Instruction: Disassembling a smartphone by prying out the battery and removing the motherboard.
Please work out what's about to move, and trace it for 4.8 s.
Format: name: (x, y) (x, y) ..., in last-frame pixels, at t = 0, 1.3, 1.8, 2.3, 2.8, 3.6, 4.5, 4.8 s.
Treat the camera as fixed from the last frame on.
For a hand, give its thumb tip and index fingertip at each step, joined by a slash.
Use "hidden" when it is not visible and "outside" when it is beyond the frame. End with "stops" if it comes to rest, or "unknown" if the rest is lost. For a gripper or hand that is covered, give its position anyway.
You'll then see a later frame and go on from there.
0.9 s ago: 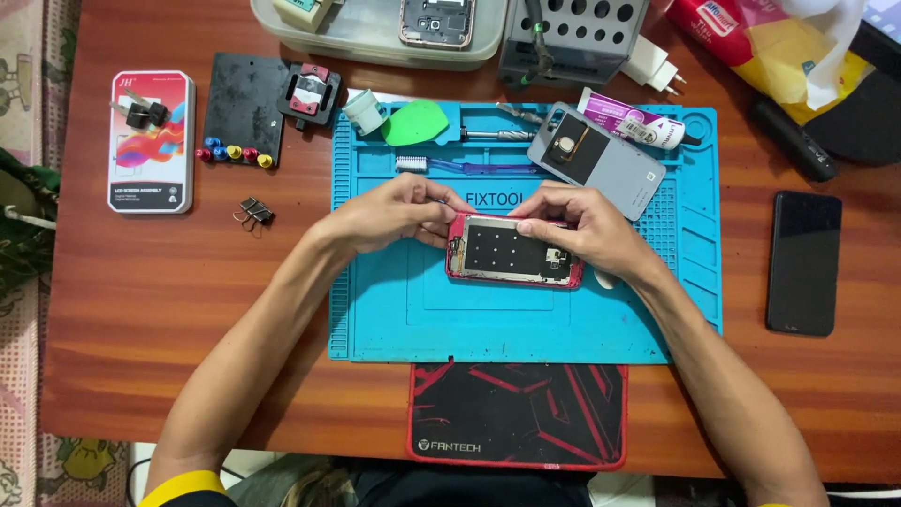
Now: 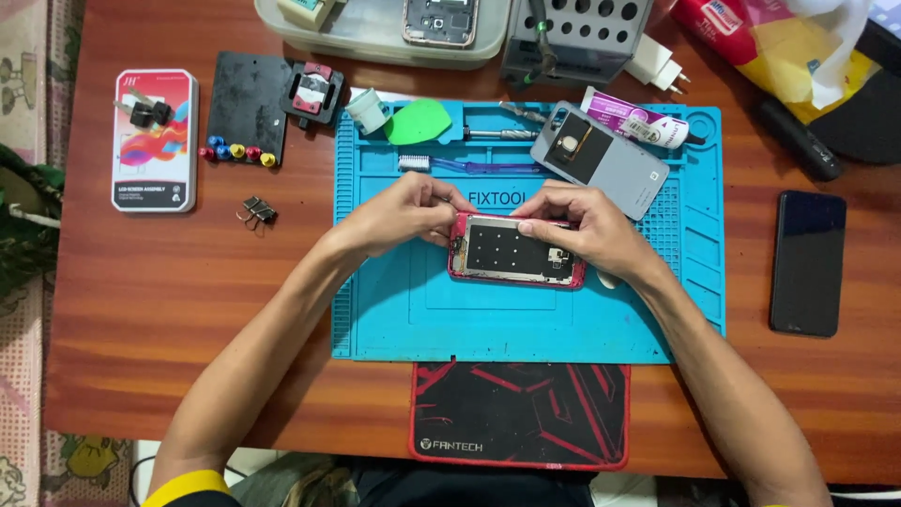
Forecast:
red smartphone frame with exposed interior: (517, 252) (517, 253) (518, 253) (518, 256) (520, 262) (519, 219) (489, 259) (487, 261)
left hand: (458, 220)/(480, 220) (461, 220)/(481, 219) (464, 218)/(479, 222) (483, 222)/(478, 227) (486, 232)/(481, 238) (466, 180)/(483, 155) (501, 225)/(515, 231) (501, 231)/(512, 235)
right hand: (521, 231)/(509, 217) (522, 231)/(510, 219) (523, 232)/(510, 219) (521, 235)/(509, 223) (521, 242)/(507, 230) (530, 205)/(518, 191) (523, 206)/(510, 201) (516, 203)/(512, 213)

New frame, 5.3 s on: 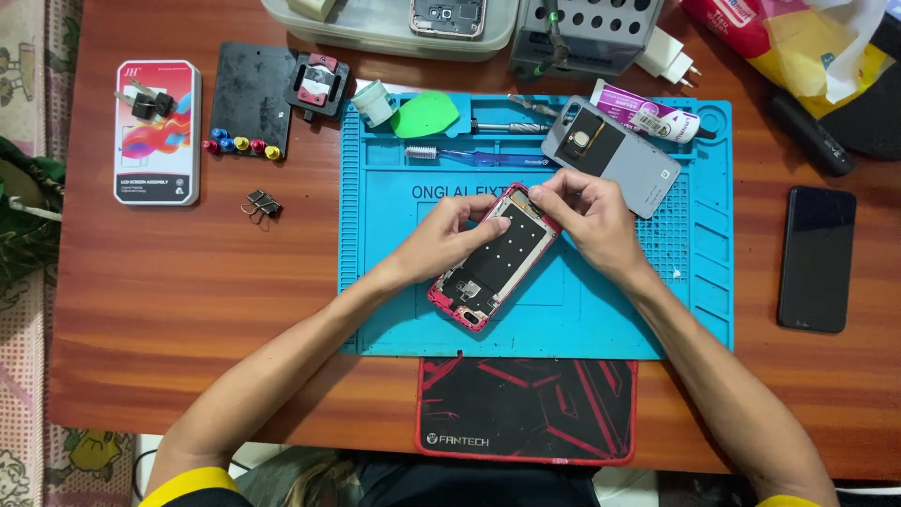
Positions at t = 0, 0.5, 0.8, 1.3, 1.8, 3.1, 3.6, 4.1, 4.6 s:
left hand: (511, 225)/(520, 230) (511, 227)/(520, 232) (513, 218)/(516, 225) (516, 235)/(528, 218) (516, 237)/(534, 216) (517, 232)/(531, 216) (514, 235)/(531, 211) (513, 233)/(529, 205) (510, 233)/(524, 219)
right hand: (525, 192)/(525, 209) (543, 186)/(517, 183) (539, 205)/(517, 183) (534, 202)/(519, 187) (528, 199)/(521, 188) (533, 201)/(519, 187) (529, 201)/(517, 187) (528, 201)/(516, 188) (535, 197)/(516, 190)

